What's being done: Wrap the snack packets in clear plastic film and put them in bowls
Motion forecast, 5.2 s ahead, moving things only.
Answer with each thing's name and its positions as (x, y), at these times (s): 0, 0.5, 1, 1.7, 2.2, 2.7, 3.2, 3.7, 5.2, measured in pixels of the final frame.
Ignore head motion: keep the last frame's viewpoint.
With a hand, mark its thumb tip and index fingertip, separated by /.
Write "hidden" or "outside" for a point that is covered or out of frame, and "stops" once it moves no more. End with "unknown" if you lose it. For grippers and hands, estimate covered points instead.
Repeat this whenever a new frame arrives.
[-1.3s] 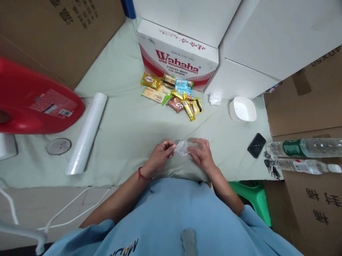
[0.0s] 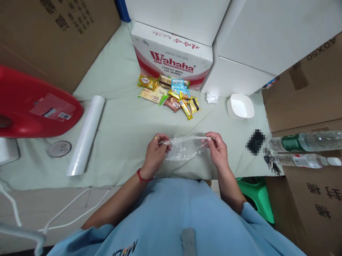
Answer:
clear plastic film sheet: (185, 146) (170, 133) (171, 136) (170, 141) (178, 139) (174, 145) (180, 147) (182, 147) (180, 154)
brown snack packet: (173, 104) (173, 104) (173, 104) (173, 104) (173, 104) (173, 104) (173, 104) (173, 104) (181, 140)
left hand: (170, 141)/(167, 140) (161, 136)/(155, 137) (164, 137)/(162, 143) (151, 133)/(153, 132) (175, 142)/(172, 135) (147, 129)/(137, 121) (170, 153)/(176, 143) (163, 144)/(165, 138) (167, 141)/(167, 129)
right hand: (209, 138)/(207, 136) (179, 153)/(179, 143) (183, 143)/(184, 147) (193, 155)/(195, 155) (173, 157)/(174, 148) (202, 135)/(204, 137) (202, 134)/(205, 135) (204, 132)/(201, 130) (184, 143)/(181, 131)

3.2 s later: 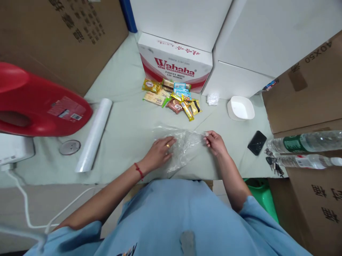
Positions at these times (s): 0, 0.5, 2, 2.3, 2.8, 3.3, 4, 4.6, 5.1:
clear plastic film sheet: (182, 147) (183, 147) (181, 154) (181, 154) (183, 152) (183, 134) (180, 131) (175, 133) (177, 138)
brown snack packet: (175, 106) (175, 106) (183, 141) (182, 142) (184, 141) (184, 141) (184, 141) (184, 143) (179, 140)
left hand: (172, 153)/(178, 143) (165, 144)/(167, 139) (169, 141)/(169, 130) (169, 141)/(168, 129) (156, 168)/(165, 159) (161, 138)/(160, 145) (164, 151)/(172, 148) (176, 145)/(184, 140) (161, 136)/(158, 132)
right hand: (203, 134)/(206, 135) (205, 132)/(202, 130) (186, 143)/(182, 132) (185, 147)/(180, 135) (202, 167)/(198, 161) (203, 136)/(201, 138) (187, 126)/(187, 118) (184, 138)/(182, 138) (182, 148)/(172, 143)

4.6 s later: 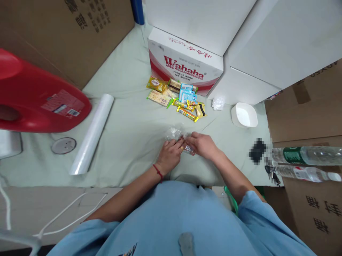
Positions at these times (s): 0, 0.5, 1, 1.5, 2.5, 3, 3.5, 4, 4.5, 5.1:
clear plastic film sheet: (178, 136) (180, 142) (185, 143) (193, 149) (178, 143) (237, 123) (239, 112) stops
brown snack packet: (188, 147) (182, 144) (183, 144) (186, 144) (178, 144) (237, 123) (239, 112) stops
crumpled wad of plastic film: (217, 103) (217, 103) (217, 103) (217, 103) (217, 103) (217, 103) (217, 103) (217, 103) (217, 109) (216, 114)
left hand: (179, 149)/(187, 145) (164, 139)/(161, 134) (176, 141)/(175, 132) (182, 156)/(191, 147) (161, 165)/(168, 157) (158, 166)/(164, 160) (158, 166)/(164, 159) (159, 166)/(164, 160) (159, 164)/(163, 160) (163, 160)/(167, 158)
right hand: (188, 142)/(185, 142) (185, 152)/(175, 146) (183, 152)/(175, 149) (205, 153)/(203, 146) (170, 150)/(176, 137) (247, 123)/(242, 119) (238, 109)/(242, 107) (220, 109)/(220, 109) (223, 111)/(221, 109) (226, 120)/(226, 122)

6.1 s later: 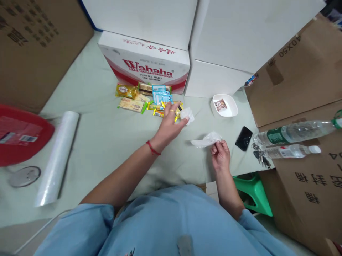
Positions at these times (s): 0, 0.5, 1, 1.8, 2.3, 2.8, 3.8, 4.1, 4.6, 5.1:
crumpled wad of plastic film: (182, 132) (185, 116) stops
clear plastic film sheet: (207, 140) (188, 146) (172, 148) (169, 149) (170, 145) (173, 146) (170, 141) (167, 141) (166, 147) (166, 147)
right hand: (216, 141)/(218, 143) (198, 141)/(198, 143) (190, 141)/(188, 143) (182, 144)/(184, 144) (195, 143)/(195, 143) (203, 141)/(205, 142) (173, 154)/(172, 156) (174, 154)/(174, 156) (171, 157)/(171, 159) (168, 159)/(170, 158)

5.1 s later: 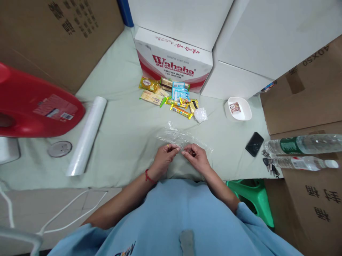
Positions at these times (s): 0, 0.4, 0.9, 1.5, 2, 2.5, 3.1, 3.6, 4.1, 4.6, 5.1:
clear plastic film sheet: (181, 140) (179, 147) (179, 147) (174, 149) (177, 150) (171, 150) (178, 140) (176, 138) (170, 138) (171, 137) (179, 143)
left hand: (182, 149)/(179, 150) (176, 150)/(174, 150) (156, 142)/(154, 143) (144, 149)/(151, 141) (156, 160)/(168, 158) (147, 170)/(150, 167) (163, 145)/(165, 133) (160, 143)/(164, 135) (159, 142)/(160, 130) (153, 144)/(159, 134) (154, 143)/(155, 133)
right hand: (182, 152)/(183, 152) (188, 145)/(190, 148) (206, 141)/(208, 143) (198, 153)/(196, 144) (198, 141)/(199, 143) (197, 136)/(198, 139) (195, 132)/(198, 136) (192, 142)/(194, 136) (191, 148)/(191, 148) (187, 147)/(191, 150) (201, 164)/(205, 167)

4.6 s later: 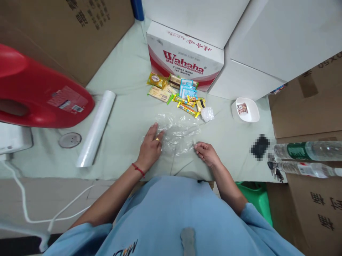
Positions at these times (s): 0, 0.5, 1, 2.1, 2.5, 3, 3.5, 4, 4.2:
clear plastic film sheet: (178, 134) (185, 141) (193, 143) (192, 142) (190, 143) (190, 143) (191, 142) (188, 141) (191, 143)
left hand: (159, 141)/(165, 131) (160, 140)/(161, 130) (169, 144)/(177, 139) (171, 140)/(181, 134) (172, 141)/(175, 135) (175, 149)/(177, 134) (175, 151)/(177, 136) (172, 147)/(174, 134) (167, 145)/(169, 132)
right hand: (193, 146)/(196, 149) (206, 163)/(210, 167) (207, 162)/(210, 159) (204, 158)/(208, 158) (207, 162)/(213, 163) (215, 134)/(217, 140) (216, 122)/(218, 124) (204, 149)/(206, 136) (218, 150)/(221, 140)

